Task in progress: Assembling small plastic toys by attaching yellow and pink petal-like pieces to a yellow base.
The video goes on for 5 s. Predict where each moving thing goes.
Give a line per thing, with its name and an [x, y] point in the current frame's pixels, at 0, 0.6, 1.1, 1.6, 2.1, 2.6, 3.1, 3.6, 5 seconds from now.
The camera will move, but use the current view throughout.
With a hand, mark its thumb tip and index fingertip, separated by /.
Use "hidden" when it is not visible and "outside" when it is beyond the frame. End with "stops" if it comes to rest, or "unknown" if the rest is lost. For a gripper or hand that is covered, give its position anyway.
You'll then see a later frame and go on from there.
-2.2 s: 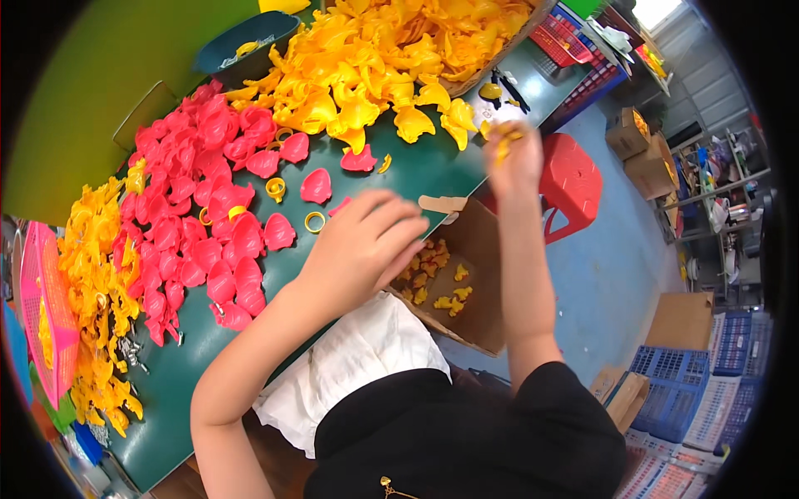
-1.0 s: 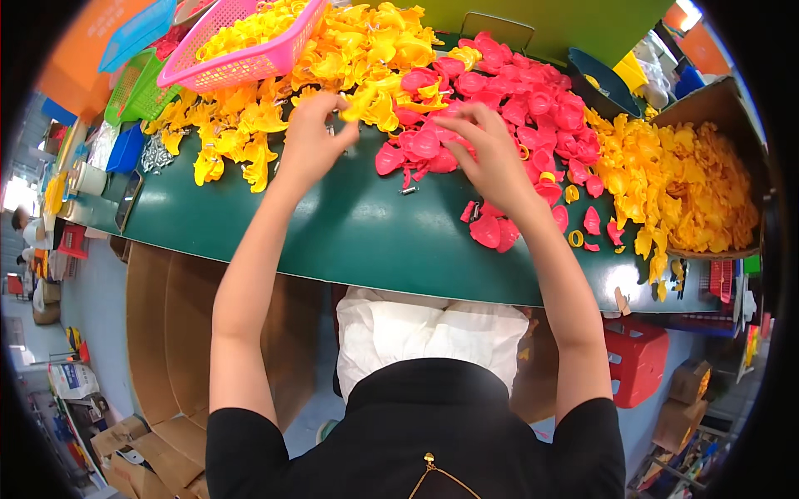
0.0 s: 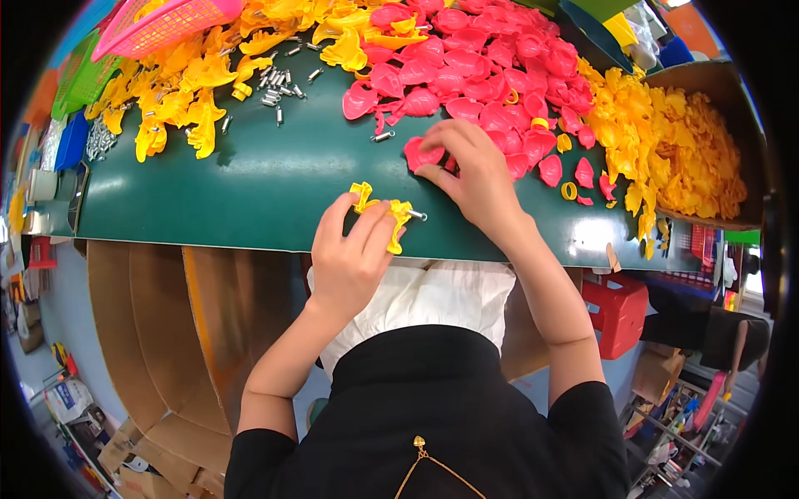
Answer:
yellow toy half with spring: [382, 215] [396, 212] [384, 212] [383, 213] [399, 224] [414, 226] [385, 206] [379, 213] [387, 216]
pink rounded shell piece: [422, 153] [435, 194] [395, 200] [394, 200] [400, 204] [403, 209] [375, 190] [366, 200] [371, 210]
small pink curved strip: [459, 157] [459, 157] [459, 157] [459, 157] [459, 157] [459, 157] [433, 154] hidden [432, 192]
left hand: [393, 233]/[386, 217] [397, 234]/[398, 217] [393, 231]/[396, 214] [392, 232]/[397, 214] [377, 246]/[392, 226] [397, 248]/[416, 229] [376, 236]/[395, 207] [373, 241]/[390, 219] [396, 230]/[381, 187]
right hand: [425, 170]/[430, 146] [432, 192]/[427, 178] [400, 199]/[404, 189] [407, 203]/[410, 192] [405, 135]/[398, 119] [490, 149]/[486, 136] [436, 168]/[434, 150] [417, 140]/[401, 123] [450, 204]/[451, 192]

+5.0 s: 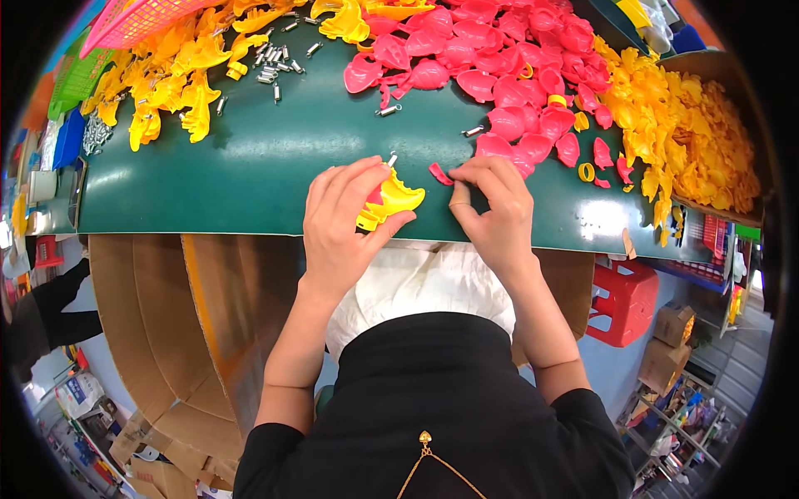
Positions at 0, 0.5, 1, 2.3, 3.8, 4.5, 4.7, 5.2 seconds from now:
yellow toy half with spring: [392, 200] [385, 204] [372, 201] [469, 226] [498, 241] [592, 162] [595, 163] [627, 273]
pink rounded shell piece: [375, 193] [374, 195] [361, 192] [459, 249] [515, 239] [600, 150] [604, 153] hidden
small pink curved strip: [439, 173] [402, 179] [398, 176] hidden [484, 228] [600, 159] [604, 162] hidden
plain yellow toy half: hidden hidden hidden [525, 217] [494, 219] [584, 152] [587, 154] [623, 265]
left hand: [402, 214]/[384, 168] [402, 216]/[383, 171] [399, 215]/[379, 168] [454, 237]/[464, 182] [494, 257]/[491, 212] [519, 244]/[529, 223] [527, 252]/[537, 234] [252, 63]/[253, 48]
right hand: [459, 186]/[459, 173] [411, 189]/[413, 177] [406, 205]/[407, 183] [555, 228]/[570, 205] [499, 276]/[517, 219] [583, 172]/[598, 148] [582, 166]/[600, 148] [625, 277]/[640, 245]

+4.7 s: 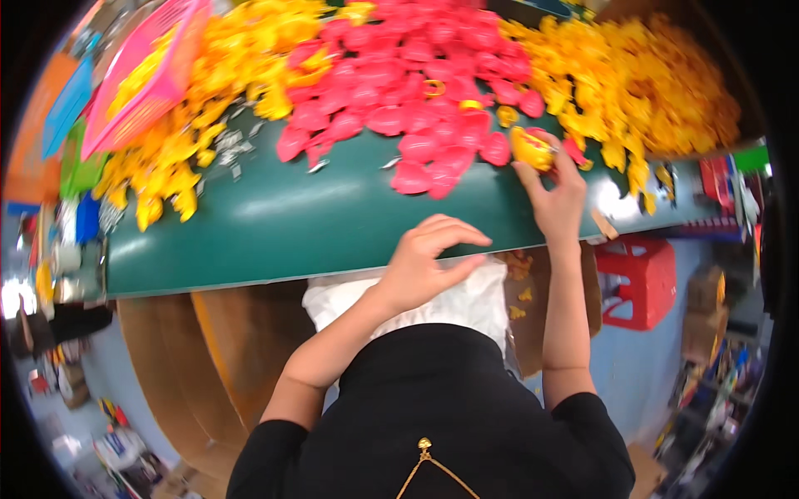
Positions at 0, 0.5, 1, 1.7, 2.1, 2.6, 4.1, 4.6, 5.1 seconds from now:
yellow toy half with spring: [533, 150] [599, 252] hidden hidden hidden hidden hidden hidden hidden
plain yellow toy half: [529, 143] [599, 244] hidden hidden hidden hidden hidden hidden hidden
yellow toy half with spring: hidden hidden [214, 160] [309, 214] [319, 237] [315, 236] [331, 232] [330, 230] [324, 239]
pink rounded shell piece: [292, 142] [292, 142] [292, 142] [365, 198] [310, 216] [311, 217] [318, 220] [320, 222] [309, 227]
small pink curved strip: hidden hidden hidden hidden hidden hidden [375, 203] [338, 217] hidden
left hand: [474, 259]/[479, 239] [215, 152]/[213, 140] [209, 162]/[198, 148] [320, 243]/[313, 224] [325, 261]/[321, 247] [321, 262]/[320, 251] [333, 250]/[329, 231] [329, 249]/[330, 238] [320, 254]/[321, 246]
right hand: [519, 158]/[535, 133] [598, 257]/[605, 217] [304, 137]/[290, 140] [364, 195]/[361, 183] [317, 211]/[312, 202] [321, 214]/[315, 206] [384, 205]/[385, 197] [349, 223]/[352, 220] [326, 220]/[316, 207]

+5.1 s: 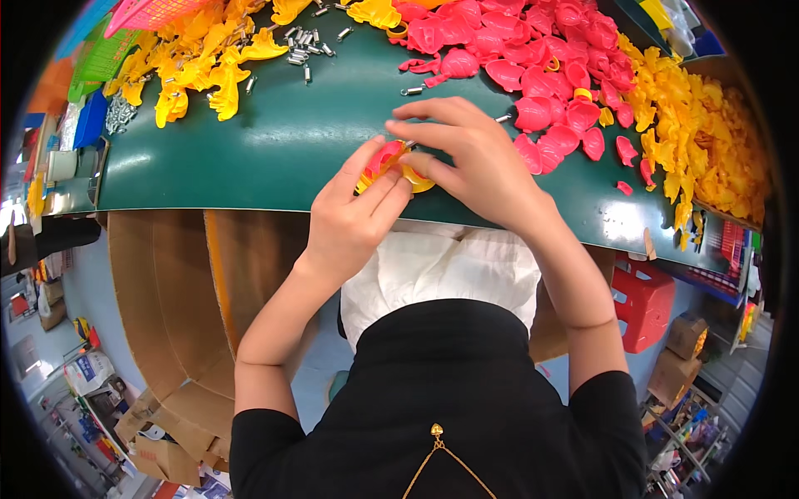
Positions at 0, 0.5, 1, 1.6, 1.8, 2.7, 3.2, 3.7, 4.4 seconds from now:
yellow toy half with spring: [402, 176] [398, 179] [392, 176] [386, 175] [386, 174] [398, 182] [461, 219] [487, 222] [507, 223]
pink rounded shell piece: [385, 157] [381, 160] [389, 148] [392, 155] [392, 154] [392, 157] [434, 212] [465, 234] [493, 245]
small pink curved strip: hidden hidden hidden [416, 195] [416, 194] [424, 192] [476, 194] [488, 194] [502, 201]
plain yellow toy half: hidden hidden hidden hidden hidden hidden hidden [643, 100] [566, 202]
left hand: [392, 192]/[397, 183] [393, 194]/[399, 184] [385, 195]/[390, 177] [394, 204]/[396, 192] [392, 205]/[395, 192] [412, 244]/[351, 177] [421, 193]/[459, 181] [453, 223]/[486, 177] [493, 249]/[507, 178]
right hand: [416, 154]/[406, 137] [403, 153]/[397, 141] [403, 148]/[401, 138] [407, 152]/[406, 143] [407, 153]/[407, 143] [419, 165]/[409, 140] [628, 100]/[631, 86] [656, 114]/[656, 99] [577, 230]/[569, 191]

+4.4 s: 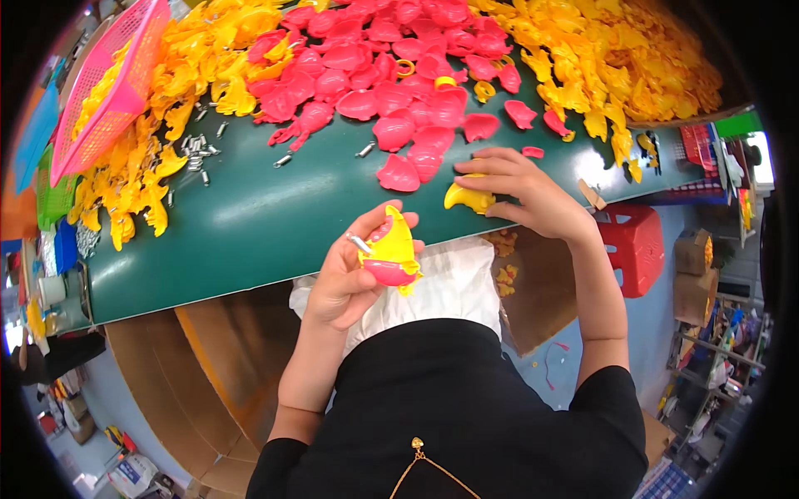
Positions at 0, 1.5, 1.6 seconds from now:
pink rounded shell piece: [387, 272] [409, 232] [409, 231]
small pink curved strip: [381, 230] [359, 239] [359, 239]
plain yellow toy half: [469, 195] [391, 217] [392, 217]
left hand: [374, 280]/[391, 202] [363, 264]/[363, 223] [364, 262]/[360, 226]
right hand: [494, 216]/[466, 183] [409, 263]/[401, 211] [407, 264]/[400, 207]

